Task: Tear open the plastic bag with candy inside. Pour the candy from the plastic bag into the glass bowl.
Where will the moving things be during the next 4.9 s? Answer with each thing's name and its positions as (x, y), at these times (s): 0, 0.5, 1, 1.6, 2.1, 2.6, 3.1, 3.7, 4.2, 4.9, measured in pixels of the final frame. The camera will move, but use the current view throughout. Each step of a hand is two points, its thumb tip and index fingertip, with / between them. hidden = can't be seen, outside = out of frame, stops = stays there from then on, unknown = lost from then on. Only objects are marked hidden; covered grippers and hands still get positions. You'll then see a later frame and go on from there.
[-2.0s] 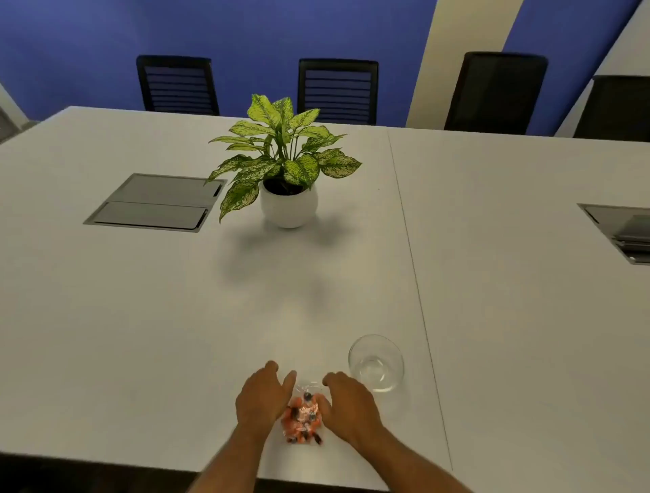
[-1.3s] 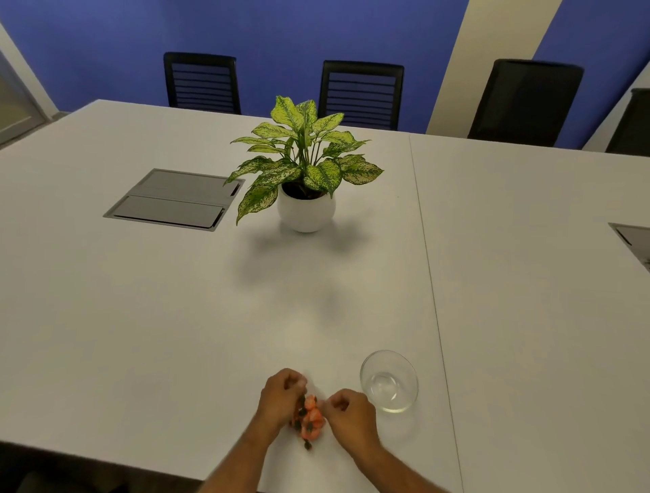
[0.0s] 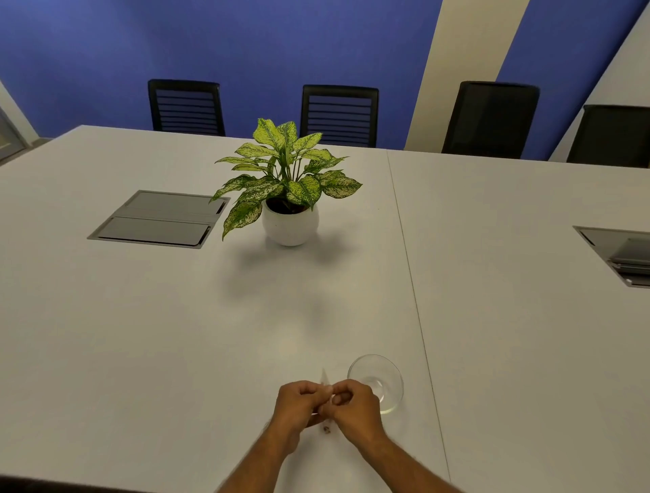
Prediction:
clear plastic bag: (326, 401) (328, 405) (333, 405) (333, 395) (379, 381) (398, 378) (406, 370) (389, 356) (370, 353) (368, 359)
orange and black candy: (326, 427) (326, 425) (333, 418) (329, 398) (378, 378) (396, 378) (408, 375) (396, 359) (370, 385) (370, 385)
left hand: (329, 390)/(333, 395) (326, 391)/(334, 398) (327, 390)/(329, 394) (324, 376)/(324, 375) (376, 352)/(375, 347) (349, 334)/(342, 339) (337, 368)/(329, 369) (348, 375)/(332, 351) (349, 375)/(333, 352) (348, 379)/(331, 358)
right hand: (323, 412)/(329, 397) (336, 399)/(332, 398) (338, 387)/(333, 395) (361, 383)/(355, 386) (378, 351)/(348, 365) (400, 354)/(384, 357) (416, 344)/(409, 344) (405, 338)/(396, 336) (377, 342)/(373, 339) (366, 355)/(365, 347)

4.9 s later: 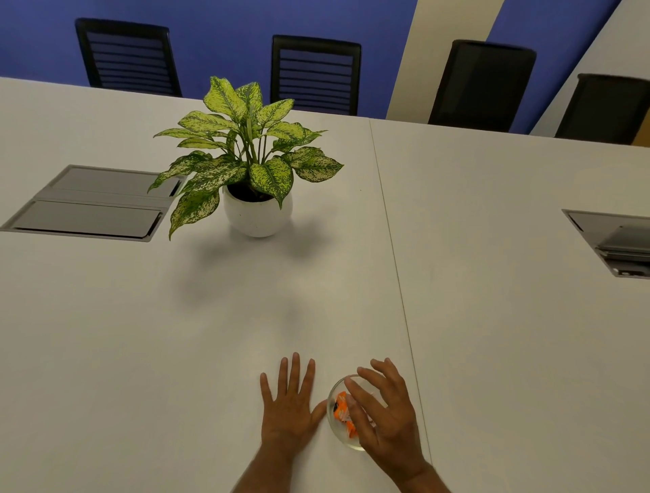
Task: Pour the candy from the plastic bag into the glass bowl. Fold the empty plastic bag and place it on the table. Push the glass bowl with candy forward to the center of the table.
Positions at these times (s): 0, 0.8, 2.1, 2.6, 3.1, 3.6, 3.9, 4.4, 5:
clear plastic bag: (352, 405) (383, 384) (338, 409) (324, 410) (289, 409) (269, 421) (270, 421) (277, 420) (277, 420)
orange and black candy: (345, 414) (345, 414) (345, 414) (345, 414) (345, 414) (345, 414) (345, 414) (345, 414) (358, 418)
left hand: (328, 401)/(308, 372) (307, 384)/(298, 362) (326, 387)/(310, 383) (307, 436)/(312, 377) (272, 439)/(276, 366) (259, 450)/(256, 378) (258, 447)/(257, 377) (300, 391)/(287, 358) (335, 389)/(347, 389)
right hand: (350, 395)/(349, 380) (408, 363)/(402, 361) (356, 410)/(349, 383) (347, 433)/(343, 384) (313, 418)/(312, 372) (293, 435)/(290, 388) (292, 432)/(290, 385) (346, 364)/(347, 355) (398, 403)/(381, 391)

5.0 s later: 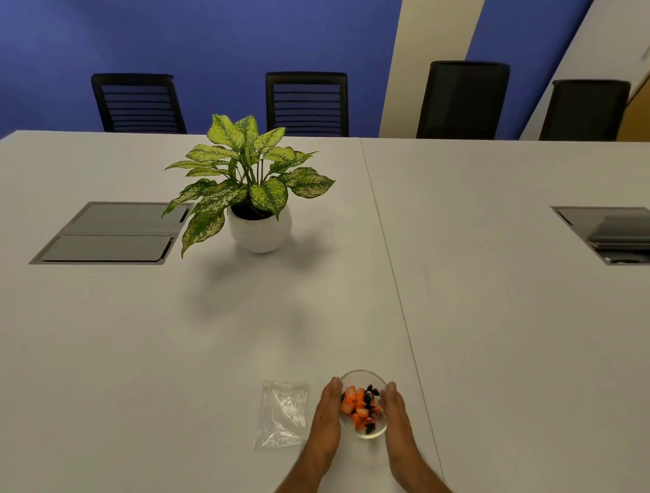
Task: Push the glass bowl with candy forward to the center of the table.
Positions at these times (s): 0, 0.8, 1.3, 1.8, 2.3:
glass bowl: (363, 404) (361, 340) (359, 261) (354, 235) (349, 233)
orange and black candy: (361, 407) (361, 341) (359, 257) (354, 229) (349, 227)
left hand: (337, 380)/(349, 382) (332, 314)/(341, 320) (336, 235)/(341, 251) (336, 216)/(340, 228) (332, 213)/(334, 226)
right hand: (393, 384)/(382, 384) (387, 321)/(378, 324) (381, 247)/(375, 254) (372, 222)/(369, 230) (366, 222)/(364, 228)

